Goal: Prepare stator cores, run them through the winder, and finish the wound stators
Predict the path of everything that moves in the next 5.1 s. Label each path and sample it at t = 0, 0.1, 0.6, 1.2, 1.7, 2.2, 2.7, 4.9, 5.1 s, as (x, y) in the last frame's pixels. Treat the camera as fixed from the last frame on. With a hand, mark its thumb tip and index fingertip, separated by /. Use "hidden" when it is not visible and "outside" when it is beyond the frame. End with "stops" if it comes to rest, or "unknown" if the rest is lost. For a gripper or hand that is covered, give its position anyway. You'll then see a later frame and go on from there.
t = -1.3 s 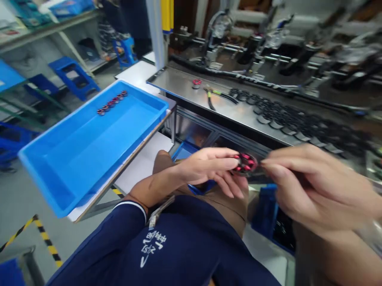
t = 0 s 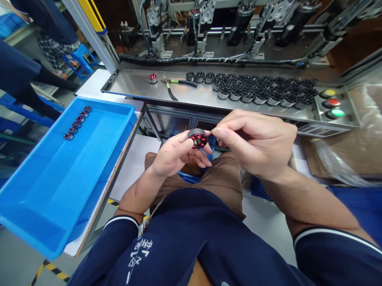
red-wound stator: (198, 139) (196, 139) (189, 134) (197, 140) (193, 141) (190, 142) (188, 147) (148, 139) (155, 141)
green and black cutting pliers: (174, 85) (174, 85) (174, 85) (174, 85) (174, 85) (174, 85) (174, 85) (191, 82) (198, 109)
left hand: (196, 141)/(207, 139) (200, 153)/(199, 130) (194, 148)/(185, 133) (197, 160)/(186, 121) (203, 155)/(196, 128) (197, 152)/(197, 130) (193, 153)/(203, 129) (146, 136)/(147, 129) (154, 136)/(155, 130)
right hand: (212, 129)/(214, 143) (211, 128)/(214, 142) (197, 138)/(201, 152) (194, 149)/(194, 135) (202, 149)/(202, 140) (217, 139)/(217, 142) (197, 147)/(202, 151) (190, 77)/(186, 85) (196, 108)/(189, 106)

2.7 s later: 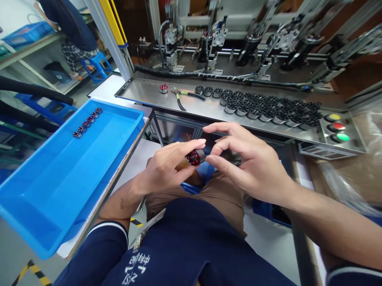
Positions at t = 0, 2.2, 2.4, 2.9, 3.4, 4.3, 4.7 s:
red-wound stator: (195, 156) (157, 145) (163, 148) (184, 147) (181, 148) (178, 155) (179, 156)
green and black cutting pliers: (183, 96) (199, 95) (205, 121) (204, 173) (199, 172) (196, 173) (196, 171)
left hand: (199, 163)/(212, 141) (156, 142)/(157, 136) (163, 143)/(164, 137) (190, 156)/(185, 136) (187, 157)/(183, 139) (182, 158)/(183, 149) (182, 160)/(183, 151)
right hand: (204, 158)/(209, 162) (199, 90)/(195, 97) (204, 120)/(197, 117) (199, 185)/(196, 161) (197, 182)/(191, 162) (197, 181)/(190, 161) (195, 181)/(188, 157)

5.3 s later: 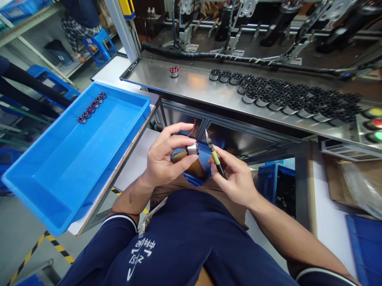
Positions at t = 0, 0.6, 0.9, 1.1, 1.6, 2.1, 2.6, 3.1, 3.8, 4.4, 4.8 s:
red-wound stator: (192, 149) (193, 145) (192, 146) (193, 147) (192, 148) (189, 146) (178, 140) (167, 135) (82, 131) (83, 117) (77, 126)
green and black cutting pliers: (214, 156) (219, 171) (215, 169) (215, 169) (215, 169) (223, 161) (225, 159) (209, 152) (191, 82) (191, 82) (189, 79)
left hand: (196, 157)/(196, 139) (193, 151)/(198, 139) (191, 153)/(192, 136) (191, 156)/(192, 137) (190, 156)/(190, 135) (188, 152)/(196, 138) (173, 151)/(167, 114) (162, 141)/(165, 113) (78, 122)/(76, 124) (86, 105)/(80, 104) (167, 63)/(163, 60)
right hand: (211, 166)/(206, 144) (222, 195)/(206, 165) (218, 194)/(203, 164) (216, 193)/(202, 166) (215, 193)/(202, 167) (217, 181)/(211, 155) (218, 178)/(213, 153) (208, 168)/(200, 152) (189, 89)/(192, 84) (189, 88)/(193, 89) (187, 86)/(193, 84)

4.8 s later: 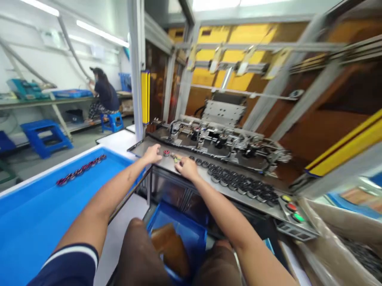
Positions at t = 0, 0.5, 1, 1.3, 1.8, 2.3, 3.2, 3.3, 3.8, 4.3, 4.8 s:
red-wound stator: (167, 153) (151, 148) (176, 204) (192, 214) (192, 214) (190, 218) (196, 219) (196, 220) (193, 218) (192, 226) (190, 225)
left hand: (165, 150)/(163, 147) (159, 148)/(153, 140) (185, 216)/(165, 182) (201, 231)/(183, 188) (201, 230)/(186, 188) (198, 236)/(193, 194) (200, 236)/(197, 201) (202, 236)/(197, 201) (200, 237)/(199, 209) (205, 246)/(199, 218) (201, 240)/(198, 216)
right hand: (176, 164)/(180, 164) (176, 164)/(179, 164) (191, 201)/(187, 198) (208, 218)/(210, 229) (190, 244)/(187, 242) (199, 219)/(201, 232) (210, 226)/(210, 227) (205, 228)/(209, 231) (205, 228)/(207, 237) (202, 226)/(204, 230) (202, 214)/(203, 220)

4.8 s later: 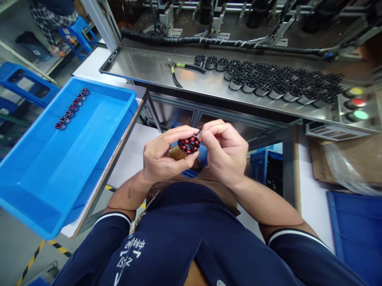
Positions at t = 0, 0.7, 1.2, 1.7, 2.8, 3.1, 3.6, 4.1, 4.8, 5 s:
red-wound stator: (189, 145) (182, 140) (184, 142) (183, 143) (187, 141) (189, 143) (197, 140) (196, 139) (196, 140) (196, 143)
left hand: (201, 157)/(195, 134) (195, 151)/(185, 129) (197, 152)/(193, 128) (197, 153)/(191, 126) (204, 156)/(191, 124) (206, 160)/(189, 133) (188, 146)/(194, 133) (180, 152)/(175, 139) (180, 149)/(192, 136) (194, 160)/(184, 142)
right hand: (203, 130)/(206, 137) (193, 141)/(196, 144) (199, 142)/(199, 140) (196, 153)/(196, 153) (203, 145)/(202, 147) (206, 142)/(202, 148) (209, 136)/(210, 143) (211, 131)/(211, 142) (210, 139)/(210, 148) (211, 135)/(213, 146)

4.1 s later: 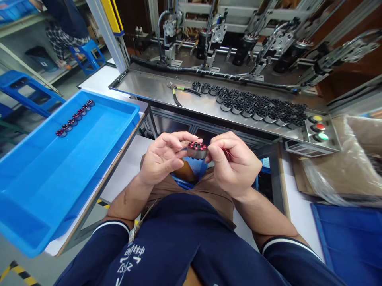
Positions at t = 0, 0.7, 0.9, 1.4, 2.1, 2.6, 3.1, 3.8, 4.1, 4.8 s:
red-wound stator: (197, 150) (197, 151) (197, 153) (204, 155) (202, 151) (201, 159) (198, 157) (199, 160) (206, 162) (197, 154)
left hand: (185, 160)/(180, 150) (186, 157)/(193, 147) (196, 167)/(187, 152) (200, 152)/(208, 160) (201, 158)/(201, 147) (207, 174)/(196, 144) (204, 173)/(193, 141) (202, 173)/(192, 144) (201, 175)/(203, 166) (196, 170)/(185, 148)
right hand: (208, 144)/(208, 153) (208, 151)/(208, 158) (209, 147)/(210, 156) (211, 158)/(212, 161) (211, 153)/(210, 158) (207, 150)/(206, 159) (205, 148)/(204, 156) (207, 150)/(204, 157) (209, 151)/(207, 157) (214, 148)/(211, 154)

